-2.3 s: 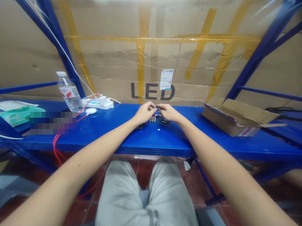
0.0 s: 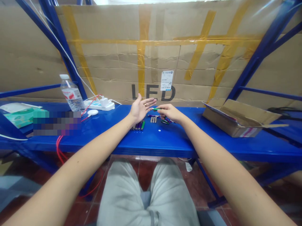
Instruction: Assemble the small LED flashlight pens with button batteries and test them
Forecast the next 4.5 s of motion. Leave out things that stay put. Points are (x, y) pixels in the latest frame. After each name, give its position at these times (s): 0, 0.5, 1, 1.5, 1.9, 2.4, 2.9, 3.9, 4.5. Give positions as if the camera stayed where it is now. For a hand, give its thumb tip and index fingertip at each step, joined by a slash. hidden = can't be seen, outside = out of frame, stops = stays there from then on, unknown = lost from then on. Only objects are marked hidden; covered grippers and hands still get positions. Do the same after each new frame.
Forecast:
left hand: (147, 93)/(156, 99) (143, 92)/(155, 99) (138, 92)/(154, 98) (140, 92)/(155, 99) (139, 92)/(155, 99) (140, 92)/(155, 99) (140, 92)/(155, 100) (157, 112)/(157, 111) (152, 108)/(153, 109)

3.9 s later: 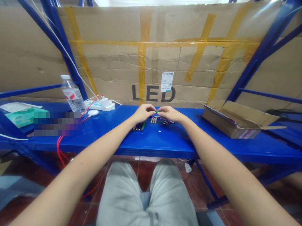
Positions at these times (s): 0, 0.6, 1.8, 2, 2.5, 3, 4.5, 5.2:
green flashlight pen: (143, 126) (143, 126) (143, 126) (143, 126) (143, 126) (143, 126) (144, 125) (148, 119)
left hand: (158, 113)/(157, 112) (152, 109)/(153, 110) (151, 113)/(156, 114) (151, 113)/(156, 115) (154, 116)/(156, 114) (154, 116)/(156, 115) (143, 120)/(144, 121) (146, 119)/(147, 119)
right hand: (156, 115)/(156, 115) (161, 114)/(161, 112) (165, 116)/(160, 117) (163, 116)/(160, 117) (161, 118)/(157, 114) (161, 118)/(158, 115) (150, 124)/(144, 125) (153, 131)/(151, 128)

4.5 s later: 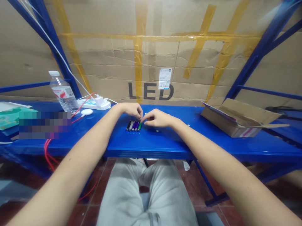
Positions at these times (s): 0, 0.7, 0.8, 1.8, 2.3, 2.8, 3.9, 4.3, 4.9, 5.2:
green flashlight pen: (141, 124) (145, 118) (151, 121) (164, 114) (159, 114) (159, 114) (159, 106) stops
left hand: (139, 119)/(141, 120) (143, 118)/(144, 118) (144, 115)/(146, 116) (149, 122)/(154, 125) (148, 124)/(148, 124) (149, 126)/(149, 125) (158, 108)/(160, 108) (158, 108)/(160, 108) (157, 109)/(158, 108) (157, 110)/(157, 109)
right hand: (146, 123)/(141, 124) (150, 130)/(148, 128) (155, 131)/(150, 127) (165, 117)/(161, 112) (161, 119)/(160, 120) (161, 118)/(159, 119) (158, 112)/(156, 111) (158, 111)/(156, 110) (159, 106)/(156, 107) (159, 106)/(156, 106)

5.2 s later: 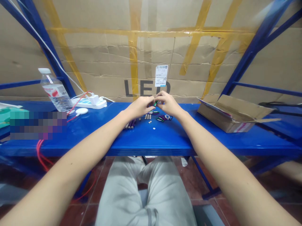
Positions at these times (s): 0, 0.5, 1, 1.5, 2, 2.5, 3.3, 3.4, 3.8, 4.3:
green flashlight pen: (156, 102) (156, 102) (157, 101) (160, 99) (160, 99) (161, 99) (161, 98) (159, 100) stops
left hand: (153, 107)/(154, 106) (154, 107)/(154, 106) (155, 105)/(156, 104) (156, 106)/(159, 102) (156, 105)/(159, 103) (158, 106)/(158, 108) (158, 103)/(157, 103) (156, 103)/(157, 101) (155, 105)/(156, 103) (155, 103)/(156, 104)
right hand: (156, 104)/(152, 104) (158, 101)/(152, 103) (155, 103)/(157, 102) (157, 101)/(158, 99) (155, 101)/(160, 100) (157, 102)/(159, 101) (161, 100)/(158, 100) (160, 101)/(156, 101) (160, 102)/(154, 102) (155, 103)/(155, 103)

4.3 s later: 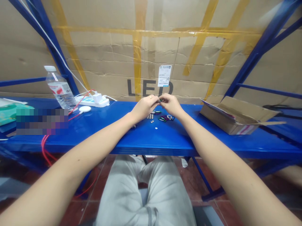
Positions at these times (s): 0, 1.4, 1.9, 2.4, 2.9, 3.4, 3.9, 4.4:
green flashlight pen: (160, 100) (161, 100) (159, 113) (157, 117) (158, 116) stops
silver button battery: (152, 122) (152, 122) (153, 121) (152, 120) (158, 111) hidden hidden hidden
left hand: (158, 103)/(159, 103) (154, 102)/(155, 102) (152, 122)/(152, 122) (150, 122)/(151, 121) (157, 110)/(158, 110) (156, 113)/(159, 114) (152, 120)/(154, 122) (154, 114)/(156, 115)
right hand: (158, 103)/(158, 102) (156, 102)/(162, 100) (158, 119)/(158, 114) (159, 123)/(156, 121) (158, 122)/(157, 118) stops

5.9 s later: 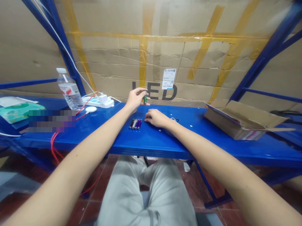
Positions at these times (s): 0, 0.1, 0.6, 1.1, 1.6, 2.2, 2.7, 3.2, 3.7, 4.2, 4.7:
green flashlight pen: (145, 99) (146, 98) (154, 103) (156, 106) (158, 107) (159, 107) (159, 106) (152, 103) (152, 102) (157, 104) hidden
small metal end cap: hidden hidden (161, 101) (160, 106) (160, 107) (162, 108) (161, 107) (155, 102) (155, 101) (160, 104) hidden
small carabiner clip: hidden hidden (166, 121) (166, 121) (166, 121) (166, 121) (166, 121) (165, 121) (160, 112) (162, 108) hidden
left hand: (149, 91)/(148, 91) (149, 91)/(148, 90) (159, 106)/(159, 105) (160, 107)/(158, 106) (157, 108)/(158, 110) (158, 108)/(160, 110) (159, 107)/(160, 108) (154, 103)/(153, 103) (153, 103)/(153, 103) (158, 106)/(159, 106) (158, 109)/(161, 107)
right hand: (145, 120)/(145, 121) (146, 120)/(146, 121) (162, 101)/(163, 101) (160, 105)/(161, 106) (162, 110)/(165, 114) (161, 110)/(164, 113) (162, 106)/(164, 110) (166, 123)/(165, 122) (158, 113)/(159, 111) (159, 110)/(157, 107) (162, 109)/(156, 111)

